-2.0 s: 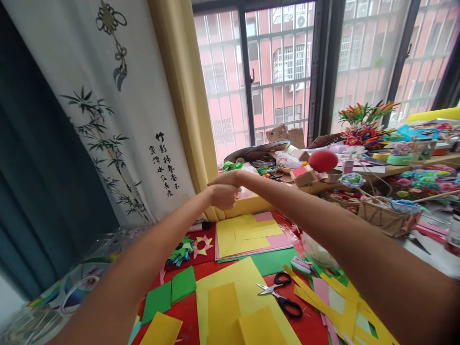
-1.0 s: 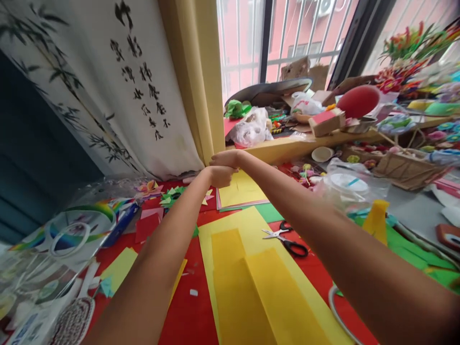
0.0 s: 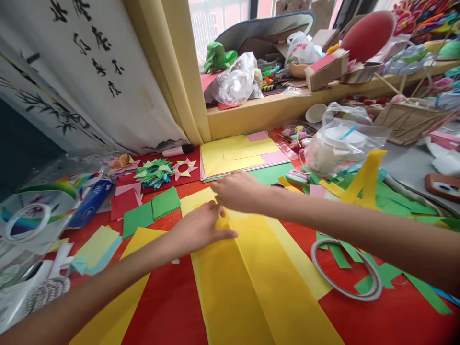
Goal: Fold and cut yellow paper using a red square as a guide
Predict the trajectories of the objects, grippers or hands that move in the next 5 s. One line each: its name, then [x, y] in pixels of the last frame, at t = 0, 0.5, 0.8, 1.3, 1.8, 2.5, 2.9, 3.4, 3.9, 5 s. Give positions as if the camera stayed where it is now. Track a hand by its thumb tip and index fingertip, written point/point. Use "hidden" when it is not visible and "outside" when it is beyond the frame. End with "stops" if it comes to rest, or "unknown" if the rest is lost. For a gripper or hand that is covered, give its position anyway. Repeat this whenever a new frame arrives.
creased yellow paper sheet: [266, 283] [258, 283] [242, 261] [237, 251] [236, 253] [235, 253] [235, 252] [235, 251] [228, 243] [232, 243]
left hand: [236, 232]/[226, 216] [233, 234]/[229, 230] [230, 226]/[230, 231] [229, 226]/[231, 231] [227, 227]/[230, 232] [228, 227]/[230, 231] [227, 227]/[228, 233] [228, 224]/[227, 230] [212, 209]/[212, 214] [207, 213]/[203, 216]
right hand: [221, 199]/[223, 200] [239, 227]/[234, 229] [236, 225]/[232, 229] [236, 226]/[233, 231] [235, 227]/[231, 232] [237, 222]/[236, 229] [237, 222]/[235, 229] [237, 220]/[235, 226] [246, 202]/[243, 200] [236, 224]/[231, 205]

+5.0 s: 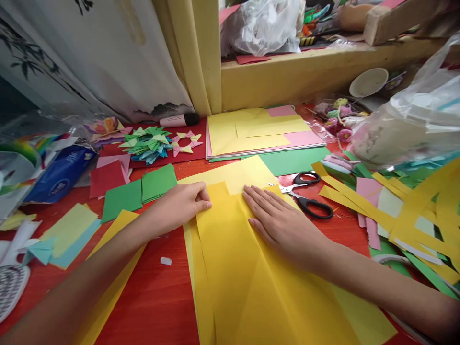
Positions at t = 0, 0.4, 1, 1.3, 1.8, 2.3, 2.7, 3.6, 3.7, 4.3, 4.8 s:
creased yellow paper sheet: [262, 268] [264, 270] [265, 271] [265, 271] [263, 270] [263, 270] [260, 269] [251, 258] stops
left hand: [211, 202]/[205, 205] [210, 203]/[204, 207] [211, 204]/[204, 207] [210, 203]/[203, 206] [209, 203]/[202, 206] [209, 204]/[202, 206] [207, 204]/[201, 205] [208, 212]/[191, 219] [207, 214]/[191, 222] [205, 214]/[185, 229] [205, 216]/[185, 231]

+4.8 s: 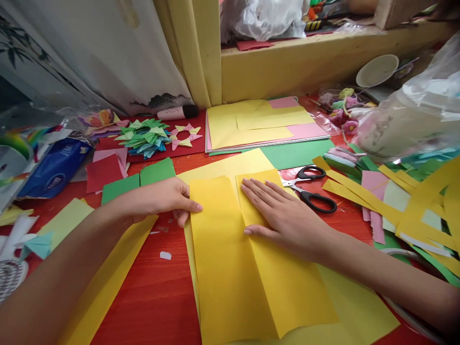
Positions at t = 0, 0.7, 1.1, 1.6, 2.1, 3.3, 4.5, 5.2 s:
creased yellow paper sheet: [254, 256] [254, 254] [247, 239] [243, 215] [244, 217] stops
left hand: [204, 210]/[185, 226] [203, 211]/[184, 226] [201, 195]/[185, 208] [209, 206]/[186, 217] [208, 209]/[188, 222] [207, 211]/[189, 226] [204, 213]/[186, 228] [203, 214]/[185, 230]

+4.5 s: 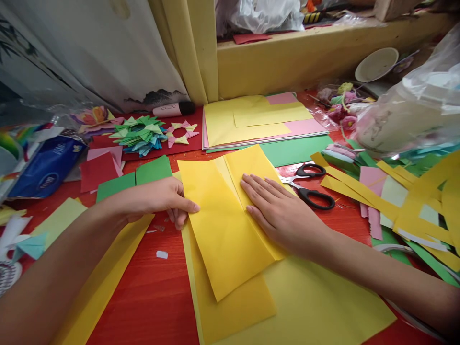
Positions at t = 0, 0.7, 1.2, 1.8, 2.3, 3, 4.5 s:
creased yellow paper sheet: [240, 217] [239, 217] [234, 197] [240, 198] [247, 196] hidden [274, 192]
yellow paper strip: hidden hidden hidden hidden hidden [205, 205] [250, 217]
left hand: [200, 211]/[182, 226] [200, 213]/[181, 229] [197, 177]/[186, 185] [202, 215]/[174, 223] [200, 217]/[176, 225] [196, 219]/[180, 226] [209, 188]/[205, 196]

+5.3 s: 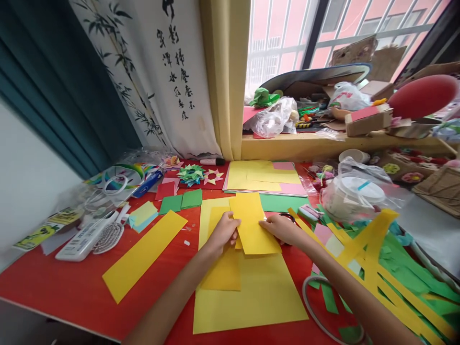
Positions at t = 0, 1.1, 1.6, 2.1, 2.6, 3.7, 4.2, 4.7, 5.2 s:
creased yellow paper sheet: [254, 224] [234, 258] [232, 257] [235, 262] [241, 262] [244, 230] [241, 255] [225, 265] [228, 269]
yellow paper strip: [237, 222] [202, 287] [202, 287] [202, 287] [222, 265] [206, 257] [165, 217] [175, 220] [181, 229]
left hand: [242, 221]/[236, 214] [213, 209]/[215, 210] [217, 211]/[215, 206] [216, 208]/[215, 204] [224, 210]/[234, 211] [226, 218]/[216, 221] [156, 190]/[158, 197] [163, 193]/[166, 196] [177, 196]/[169, 207]
right hand: [262, 222]/[267, 234] [238, 242]/[238, 229] [238, 242]/[242, 220] [239, 242]/[239, 223] [237, 236]/[237, 206] [255, 215]/[248, 213] [243, 227]/[252, 237] [238, 239]/[246, 246] [239, 233]/[242, 228]

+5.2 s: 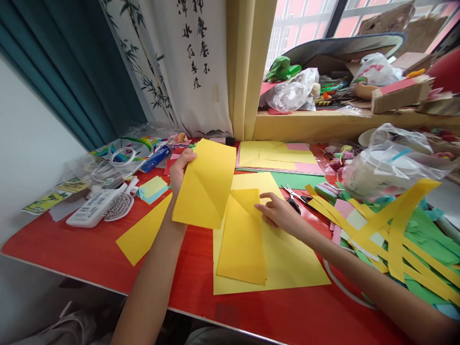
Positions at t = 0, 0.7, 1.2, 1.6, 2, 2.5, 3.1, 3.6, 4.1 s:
creased yellow paper sheet: [242, 240] [227, 246] [227, 246] [227, 246] [227, 246] [227, 246] [248, 180] [253, 184] [244, 181]
yellow paper strip: [206, 184] [263, 225] [256, 242] [253, 245] [255, 246] [256, 246] [249, 178] [253, 183] [245, 180]
yellow paper strip: [241, 251] [241, 251] [241, 251] [241, 251] [241, 251] [241, 251] [247, 180] [252, 184] [243, 182]
left hand: [197, 155]/[189, 166] [245, 175]/[243, 169] [231, 192]/[234, 189] [241, 195]/[237, 191] [238, 190]/[235, 194] [245, 200]/[242, 197] [218, 169]/[217, 163] [219, 180]/[217, 166] [200, 172]/[211, 178]
right hand: [257, 203]/[258, 201] [261, 199]/[251, 195] [260, 225]/[261, 198] [260, 229]/[255, 205] [259, 229]/[253, 205] [259, 230]/[253, 205] [284, 177]/[275, 168] [282, 185]/[279, 172] [281, 182]/[271, 180]

